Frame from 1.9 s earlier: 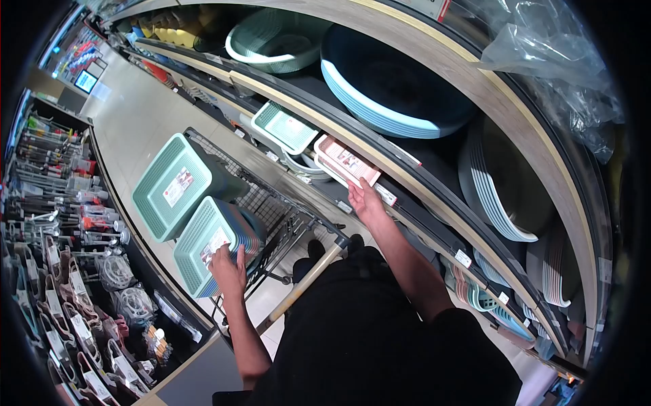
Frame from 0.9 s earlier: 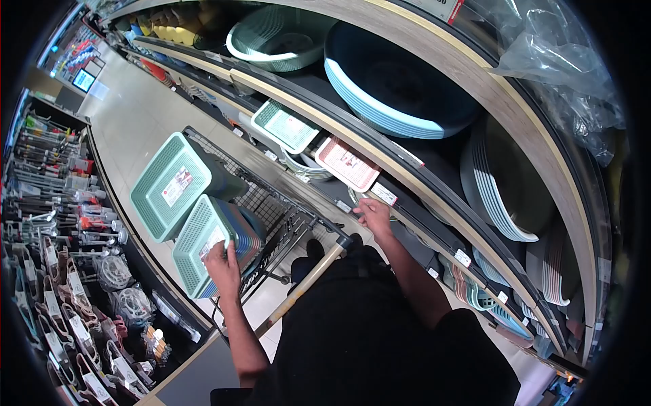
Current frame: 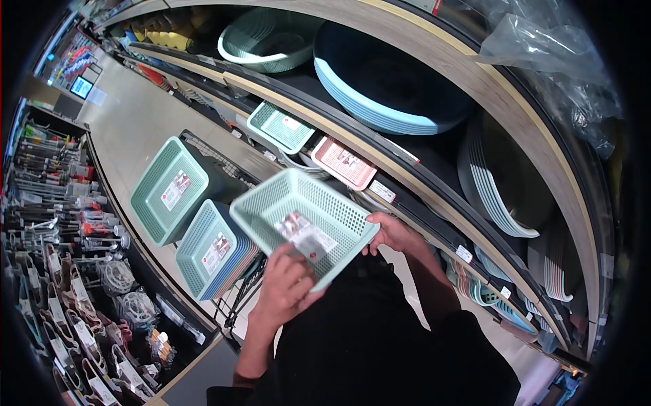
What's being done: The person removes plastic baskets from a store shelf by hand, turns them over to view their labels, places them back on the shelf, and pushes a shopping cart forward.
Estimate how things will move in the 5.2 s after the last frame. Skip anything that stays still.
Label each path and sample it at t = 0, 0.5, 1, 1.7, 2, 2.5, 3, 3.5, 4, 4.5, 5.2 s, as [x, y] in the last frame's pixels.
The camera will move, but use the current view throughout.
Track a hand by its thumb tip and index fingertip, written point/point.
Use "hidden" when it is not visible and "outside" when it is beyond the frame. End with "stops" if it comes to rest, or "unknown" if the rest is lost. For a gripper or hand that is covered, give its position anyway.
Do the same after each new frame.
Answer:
small mint green plastic basket: [304, 228] [353, 168] [330, 157] stops
small mint green plastic basket: [206, 249] [206, 249] [204, 248] [204, 247] [188, 227] [217, 237] [195, 247] [193, 241] [189, 236] [289, 235] [357, 170]
small blue plastic basket: hidden hidden hidden hidden [204, 221] [246, 226] [217, 232] [224, 237] stops
left hand: [323, 284]/[312, 283] [237, 250]/[221, 240] [241, 250]/[230, 250] [235, 249]/[226, 251] [206, 258]/[200, 255] [258, 258]/[247, 254] [227, 245]/[209, 256] [207, 242]/[208, 249] [193, 265]/[188, 273] [332, 279]/[305, 292] [237, 248]/[221, 240]
right hand: [367, 215]/[351, 230] [375, 192]/[367, 185] [361, 179]/[360, 173] [362, 189]/[363, 188] [352, 194]/[350, 194] [297, 215]/[290, 216] [307, 226]/[301, 225] [317, 224]/[310, 223] [316, 222]/[307, 226] [345, 219]/[338, 225] [370, 188]/[365, 185]

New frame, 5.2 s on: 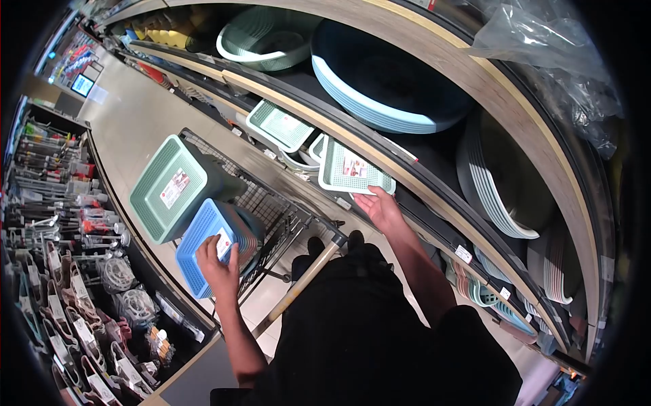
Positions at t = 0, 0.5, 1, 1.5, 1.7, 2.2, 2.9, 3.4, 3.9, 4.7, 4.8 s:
small mint green plastic basket: [355, 168] [344, 159] [338, 153] [340, 156] [340, 156] [340, 156] [340, 156] [340, 156] hidden hidden hidden
small blue plastic basket: [205, 246] [205, 247] [205, 247] [206, 246] [202, 244] [240, 225] [299, 186] [353, 169] [346, 157] [338, 156] [338, 156]
left hand: [234, 246]/[218, 238] [235, 253]/[226, 251] [237, 253]/[227, 253] [234, 254]/[227, 257] [221, 253]/[216, 259] [275, 268]/[267, 263] [273, 249]/[259, 231] [245, 252]/[226, 242] [244, 249]/[231, 245] [240, 253]/[232, 249] [238, 255]/[230, 251]
right hand: [369, 187]/[363, 184] [350, 167]/[349, 165] [355, 170]/[357, 171] [356, 190]/[354, 188] [356, 188]/[353, 187] [314, 201]/[306, 200] [351, 208]/[338, 203] [362, 186]/[357, 184] [350, 166]/[348, 166] [344, 180]/[340, 180] [345, 182]/[342, 182]

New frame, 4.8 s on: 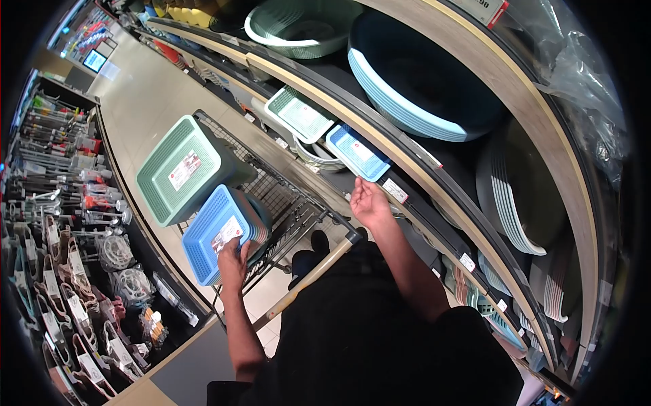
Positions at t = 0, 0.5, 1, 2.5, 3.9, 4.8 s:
small blue plastic basket: [216, 233] [216, 233] [213, 223] [378, 164] [362, 150] [358, 152]
small blue plastic basket: hidden hidden [235, 227] [235, 227] [217, 236] [224, 206]
left hand: [247, 244]/[239, 239] [246, 244]/[242, 240] [214, 235]/[207, 235] [249, 237]/[242, 234] [249, 244]/[243, 239] [242, 246]/[236, 243]
right hand: [363, 179]/[359, 178] [361, 191]/[356, 190] [361, 191]/[352, 191] [379, 176]/[381, 172] [363, 168]/[348, 167] [347, 173]/[338, 186]

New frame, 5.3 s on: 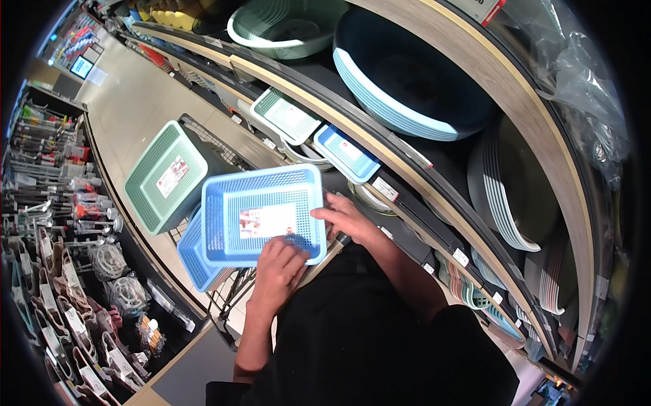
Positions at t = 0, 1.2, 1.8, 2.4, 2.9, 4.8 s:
small blue plastic basket: [263, 217] [356, 157] [349, 151] stops
small blue plastic basket: [196, 261] [196, 261] [210, 245] [204, 244] [235, 238] hidden
left hand: [305, 265]/[309, 252] [238, 241]/[237, 243] [240, 243]/[239, 244] [234, 248]/[229, 243] [279, 267]/[275, 259] unknown
right hand: [311, 212]/[310, 210] [349, 163]/[345, 162] [346, 155]/[332, 155] [342, 182]/[330, 183] [298, 202]/[293, 205] unknown

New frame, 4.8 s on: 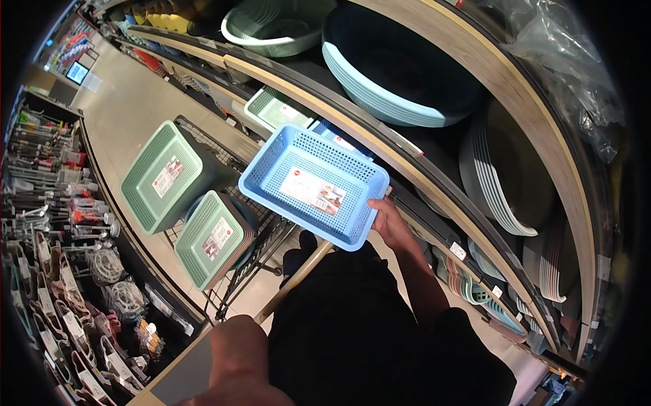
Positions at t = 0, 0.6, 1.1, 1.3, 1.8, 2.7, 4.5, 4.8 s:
small blue plastic basket: hidden [316, 181] [323, 175] [335, 167] [346, 150] [340, 147] stops

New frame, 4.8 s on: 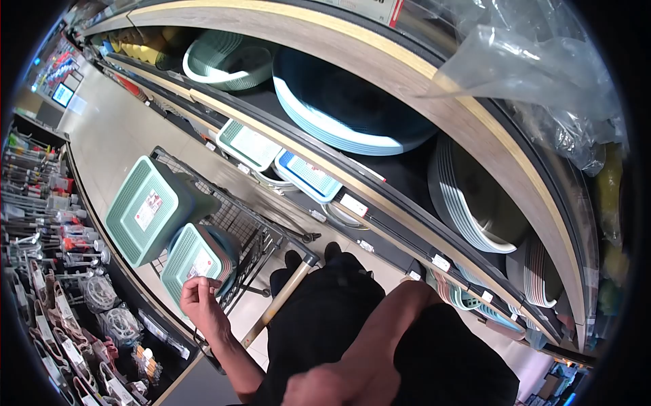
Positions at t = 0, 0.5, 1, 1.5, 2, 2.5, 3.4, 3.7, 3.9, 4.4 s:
left hand: [200, 278]/[203, 281] [198, 275]/[201, 277] [196, 273]/[200, 275] [195, 272]/[200, 273] [195, 265]/[195, 267] [209, 264]/[210, 267] stops
right hand: outside outside outside outside outside [307, 401]/outside outside outside outside outside

